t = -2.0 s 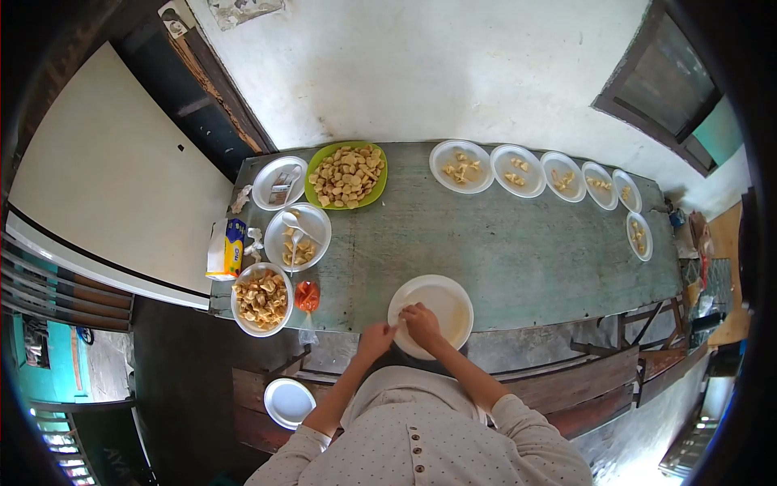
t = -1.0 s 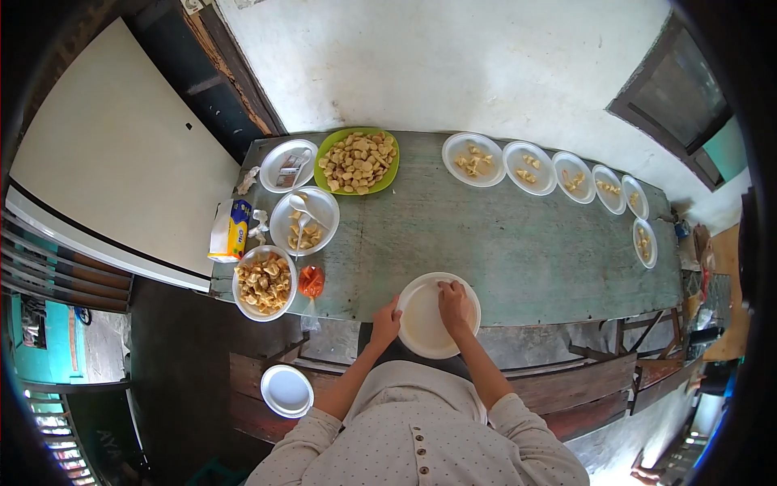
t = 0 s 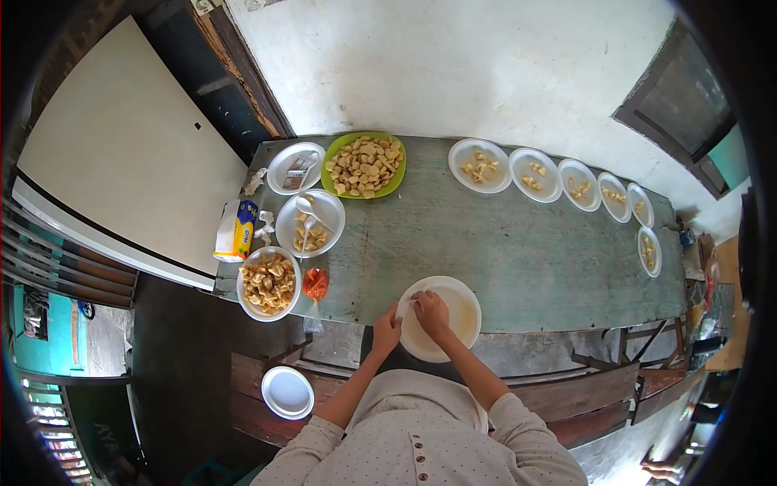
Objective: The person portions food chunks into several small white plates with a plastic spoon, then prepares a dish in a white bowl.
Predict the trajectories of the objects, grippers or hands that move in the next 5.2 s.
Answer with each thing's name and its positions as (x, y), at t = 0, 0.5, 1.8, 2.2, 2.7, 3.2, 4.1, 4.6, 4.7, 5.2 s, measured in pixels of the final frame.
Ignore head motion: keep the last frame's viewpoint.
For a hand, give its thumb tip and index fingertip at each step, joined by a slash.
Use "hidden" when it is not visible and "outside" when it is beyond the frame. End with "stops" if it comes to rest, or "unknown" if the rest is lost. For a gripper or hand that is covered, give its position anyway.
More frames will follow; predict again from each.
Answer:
empty white disposable plate: (439, 318) (436, 317) (440, 309) (439, 309) (441, 309) (436, 308) (426, 257) (428, 264) (428, 273) (428, 298)
small crumpled white tissue: (414, 301) (427, 304) (416, 288) (423, 334) (456, 292) (448, 284) (410, 232) (431, 241) (433, 255) (458, 289)
left hand: (400, 319)/(395, 305) (431, 313)/(417, 289) (404, 317)/(398, 302) (404, 317)/(397, 303) (426, 315)/(420, 279) (426, 311)/(424, 273) (416, 262)/(400, 225) (424, 279)/(398, 234) (424, 288)/(398, 245) (425, 327)/(429, 294)
right hand: (417, 305)/(415, 300) (429, 301)/(428, 297) (424, 293)/(419, 285) (429, 339)/(421, 335) (460, 296)/(457, 288) (450, 294)/(446, 285) (407, 242)/(405, 234) (431, 247)/(433, 243) (432, 263)/(433, 260) (454, 294)/(455, 291)

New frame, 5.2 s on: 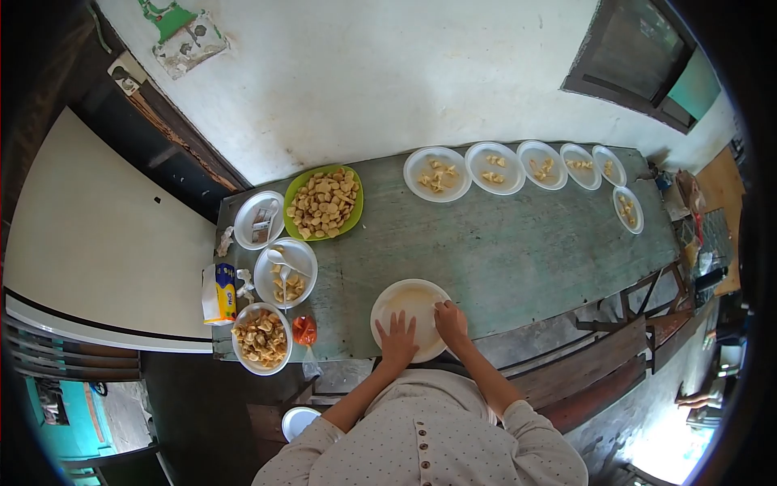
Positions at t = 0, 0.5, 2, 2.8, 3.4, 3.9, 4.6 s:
small crumpled white tissue: (439, 305) (423, 286) (399, 294) (381, 292) (428, 276) (429, 281) (372, 308)
right hand: (437, 311)/(437, 307) (424, 295)/(422, 290) (403, 304)/(399, 296) (385, 301)/(382, 296) (426, 287)/(425, 283) (431, 288)/(431, 286) (382, 316)/(379, 313)

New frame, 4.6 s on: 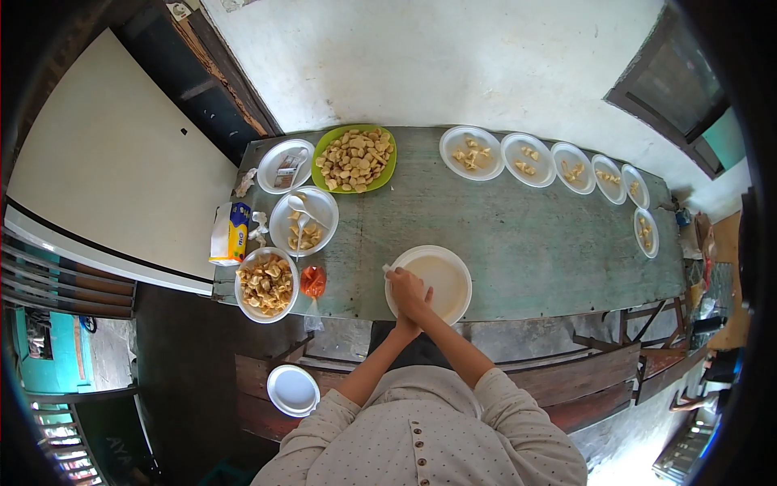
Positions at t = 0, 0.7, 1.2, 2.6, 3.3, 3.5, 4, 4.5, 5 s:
small crumpled white tissue: (387, 270) (409, 253) (400, 272) (399, 264) (414, 257) (429, 248) (454, 258) (397, 265) (421, 258)
right hand: (397, 279)/(393, 276) (412, 264)/(408, 259) (405, 278)/(400, 273) (407, 276)/(401, 267) (419, 268)/(413, 256) (435, 262)/(429, 251) (457, 269)/(450, 259) (409, 281)/(400, 267) (424, 268)/(419, 260)

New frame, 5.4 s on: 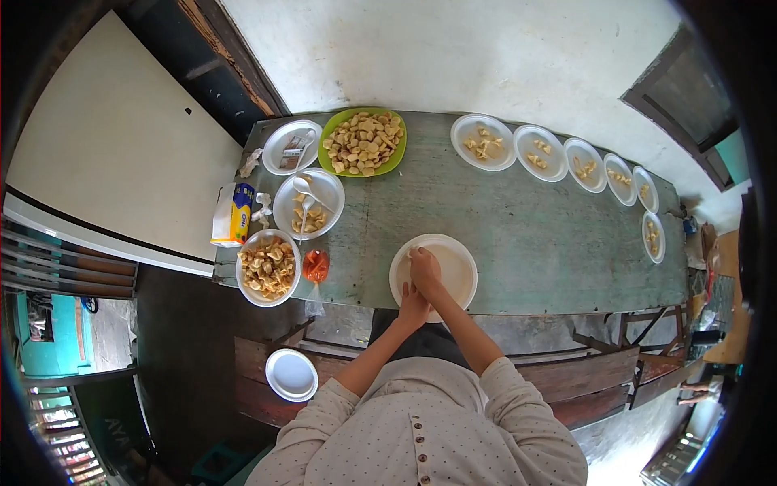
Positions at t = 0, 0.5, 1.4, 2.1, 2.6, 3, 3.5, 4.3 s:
small crumpled white tissue: (412, 253) (428, 260) (455, 251) (449, 262) stops
right hand: (414, 259)/(412, 254) (428, 267)/(425, 259) (456, 260)/(455, 255) (488, 273)/(452, 260) (487, 274)/(452, 258) (457, 290)/(423, 279) (408, 301)/(414, 270) (405, 353)/(395, 324)

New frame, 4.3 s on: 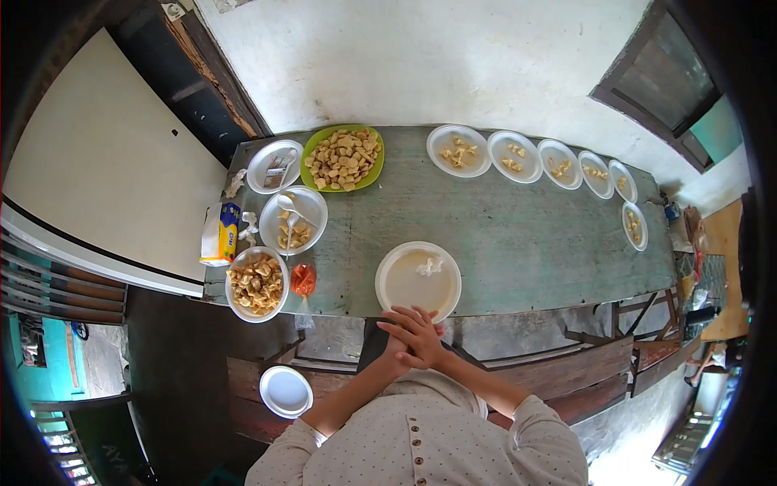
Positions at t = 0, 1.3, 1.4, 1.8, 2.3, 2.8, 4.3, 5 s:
empty white disposable plate: (418, 283) (413, 282) (414, 281) (413, 281) (424, 288) (423, 285) (437, 284) (433, 285)
small crumpled white tissue: (430, 266) (415, 260) (406, 262) (389, 305) (415, 273) (401, 311) (448, 296) (440, 302)
left hand: (401, 308)/(429, 311) (387, 305)/(384, 302) (386, 305)/(384, 302) (385, 305)/(384, 302) (393, 307)/(389, 300) (393, 305)/(387, 299) (401, 299)/(397, 287) (404, 302)/(399, 290)
right hand: (395, 353)/(382, 327) (417, 264)/(415, 260) (409, 266)/(407, 263) (393, 304)/(388, 300) (418, 276)/(411, 272) (406, 311)/(403, 310) (456, 303)/(451, 300) (445, 305)/(447, 304)

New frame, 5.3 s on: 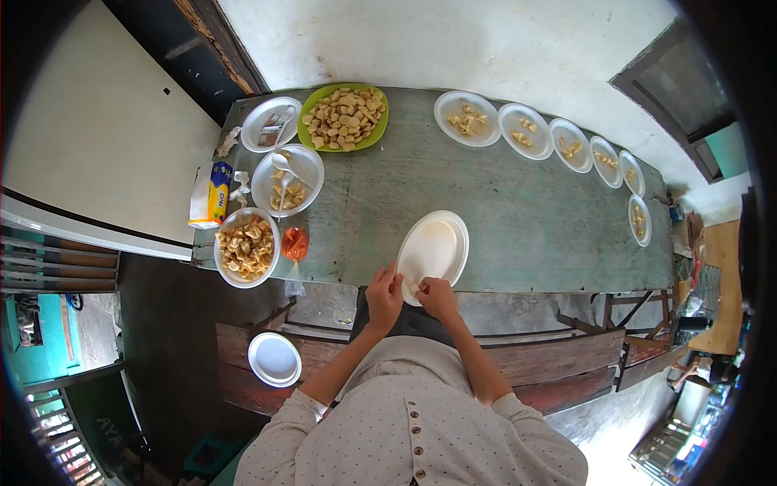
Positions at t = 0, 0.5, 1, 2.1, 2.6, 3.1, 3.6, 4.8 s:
empty white disposable plate: (432, 258) (420, 263) (423, 267) (421, 269) (423, 268) (427, 264) (432, 258) (439, 266)
small crumpled white tissue: (418, 289) (441, 256) (419, 217) (449, 241) (392, 262) (444, 272) (446, 228) (442, 235)
left hand: (401, 275)/(395, 263) (383, 280)/(375, 270) (384, 284)/(378, 273) (384, 282)/(379, 272) (384, 279)/(379, 268) (389, 277)/(383, 265) (398, 276)/(395, 263) (408, 282)/(404, 266)
right hand: (420, 291)/(423, 289) (439, 257)/(443, 257) (426, 224)/(426, 220) (452, 244)/(452, 243) (396, 262)/(395, 261) (446, 274)/(446, 272) (448, 229)/(449, 228) (448, 244)/(447, 237)

